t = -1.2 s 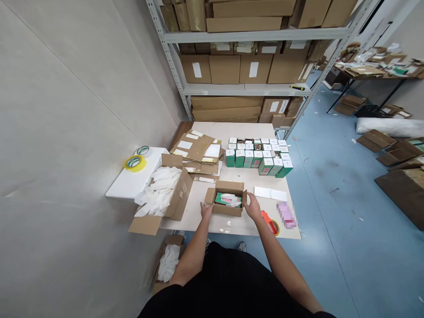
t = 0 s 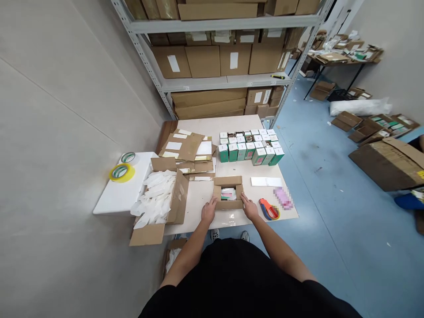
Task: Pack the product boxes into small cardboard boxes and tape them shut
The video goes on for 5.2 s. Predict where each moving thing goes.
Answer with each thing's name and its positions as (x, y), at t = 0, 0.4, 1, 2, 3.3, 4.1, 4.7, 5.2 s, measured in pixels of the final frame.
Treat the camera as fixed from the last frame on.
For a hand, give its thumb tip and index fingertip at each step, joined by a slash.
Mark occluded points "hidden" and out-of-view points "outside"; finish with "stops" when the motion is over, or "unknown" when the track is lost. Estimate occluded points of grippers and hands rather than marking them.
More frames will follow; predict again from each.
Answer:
orange and blue tape dispenser: (269, 209) (269, 209) (269, 209) (269, 206) hidden (234, 189) (236, 190) (232, 192)
left hand: (213, 210)/(217, 199) (215, 206)/(216, 201) (218, 194)/(216, 181) (222, 203)/(221, 195) (222, 197)/(223, 193) (228, 182)/(228, 183) (208, 185)/(210, 184) (208, 194)/(210, 194)
right hand: (245, 210)/(239, 196) (242, 205)/(240, 197) (241, 197)/(249, 192) (263, 199)/(264, 196) unknown

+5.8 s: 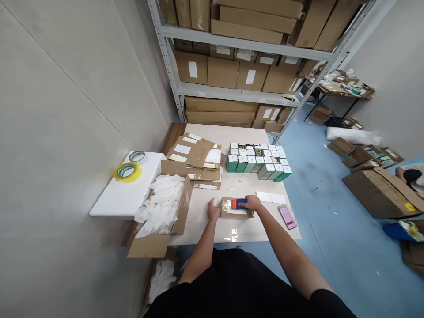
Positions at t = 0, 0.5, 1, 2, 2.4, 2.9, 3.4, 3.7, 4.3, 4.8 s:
small cardboard box: (235, 208) (240, 210) (241, 208) (233, 205) (219, 206) (216, 208) (245, 209) (247, 208) (246, 207) (229, 202)
orange and blue tape dispenser: (239, 204) (239, 204) (265, 207) (256, 207) (229, 201) (217, 200) (247, 205) (257, 208) (270, 219) (238, 204)
left hand: (224, 208)/(218, 198) (229, 221)/(230, 197) (228, 218)/(230, 198) (221, 218)/(223, 195) (211, 200)/(209, 195) (208, 195)/(211, 199) (236, 199)/(238, 199) (238, 200)/(238, 201) (235, 199)/(236, 202) (217, 193)/(216, 196)
right hand: (239, 205)/(245, 204) (239, 206)/(245, 202) (265, 207)/(270, 206) (257, 207)/(261, 210) (231, 200)/(237, 201) (216, 198)/(223, 195) (246, 204)/(254, 202) (257, 209)/(264, 211) (271, 218)/(279, 225) (240, 204)/(245, 208)

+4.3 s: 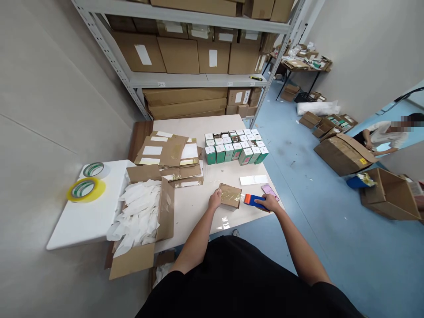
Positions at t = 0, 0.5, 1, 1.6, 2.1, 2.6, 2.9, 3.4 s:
small cardboard box: (230, 195) (213, 194) (211, 200) (219, 198) (217, 197) (203, 199) (198, 203) (209, 199)
orange and blue tape dispenser: (254, 201) (221, 194) (207, 198) (242, 194) (246, 194) (215, 194) (197, 198) (209, 194)
left hand: (219, 190)/(221, 192) (199, 188)/(200, 191) (200, 194)/(203, 196) (205, 195)/(207, 196) (203, 195)/(205, 197) (187, 195)/(187, 194) (191, 192)/(187, 190) (203, 192)/(199, 191)
right hand: (255, 200)/(262, 204) (223, 193)/(230, 197) (207, 197)/(214, 193) (241, 193)/(248, 192) (245, 193)/(251, 193) (216, 192)/(224, 191) (198, 195)/(207, 191) (210, 194)/(217, 187)

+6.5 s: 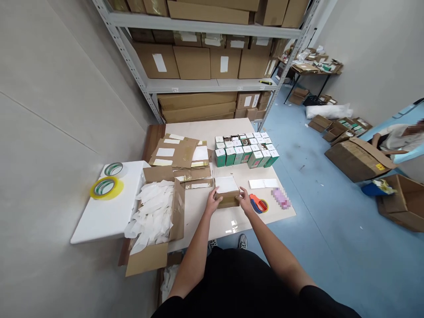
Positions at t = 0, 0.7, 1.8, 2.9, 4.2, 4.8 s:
white shipping label: hidden hidden hidden hidden (267, 171) (243, 167)
left hand: (222, 197)/(218, 188) (226, 196)/(227, 189) (255, 193)/(254, 186) (263, 174)/(261, 174) (262, 166)/(261, 169) (246, 172)/(242, 174)
right hand: (237, 197)/(238, 188) (242, 194)/(244, 184) (266, 184)/(266, 183) (270, 172)/(269, 173) (277, 169)/(274, 167) (256, 173)/(253, 172)

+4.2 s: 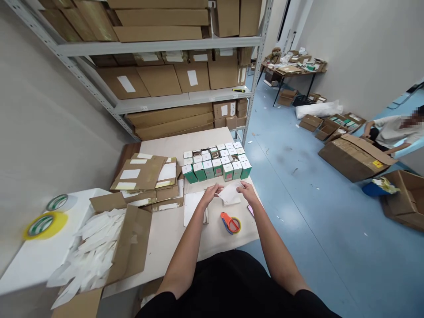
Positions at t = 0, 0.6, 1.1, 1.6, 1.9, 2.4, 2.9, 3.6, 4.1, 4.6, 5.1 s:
white shipping label: (227, 192) (196, 190) (196, 189) (196, 189) (199, 197) (201, 198) (202, 196) (197, 197) (182, 205) (148, 225) (88, 303)
translucent label backing: hidden hidden hidden hidden hidden hidden hidden (205, 196) (198, 199) (195, 207) (140, 278)
left hand: (222, 186)/(224, 189) (198, 197)/(199, 197) (197, 195)/(198, 195) (197, 196)/(197, 196) (203, 197)/(196, 190) (202, 195)/(203, 196) (204, 197)/(205, 193) (196, 197)/(194, 208) (174, 208)/(177, 215) (141, 233)/(150, 232) outside/(92, 313)
right hand: (237, 189)/(235, 186) (210, 197)/(209, 195) (209, 196)/(209, 198) (208, 196)/(209, 198) (207, 196)/(208, 197) (206, 198)/(207, 200) (207, 197)/(208, 199) (207, 196)/(212, 197) (204, 196)/(210, 198) (196, 206)/(200, 202) (142, 278)/(146, 273)

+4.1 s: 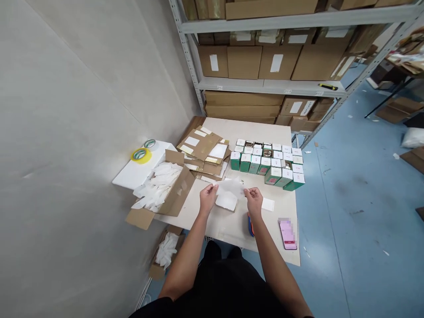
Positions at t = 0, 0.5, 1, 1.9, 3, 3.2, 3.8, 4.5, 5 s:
small cardboard box: (227, 198) (227, 198) (227, 198) (227, 198) (227, 198) (227, 198) (227, 198) (225, 191) (215, 193)
white shipping label: (224, 186) (194, 187) (148, 217) (47, 313) (199, 201) (217, 197) (234, 191) (241, 195) (226, 193)
translucent label backing: (238, 188) (233, 194) (176, 222) (127, 264) hidden hidden hidden hidden hidden
left hand: (218, 185)/(217, 192) (189, 191)/(194, 194) (137, 226)/(148, 225) outside/(57, 316) (200, 220)/(199, 211) (215, 212)/(210, 198) (229, 199)/(227, 194) (231, 211)/(227, 192) (209, 205)/(211, 192)
right hand: (246, 189)/(249, 193) (235, 193)/(238, 191) (178, 223)/(181, 221) (125, 261)/(131, 259) (198, 213)/(200, 216) (218, 205)/(219, 209) (235, 199)/(236, 204) (239, 203)/(241, 208) (224, 199)/(228, 204)

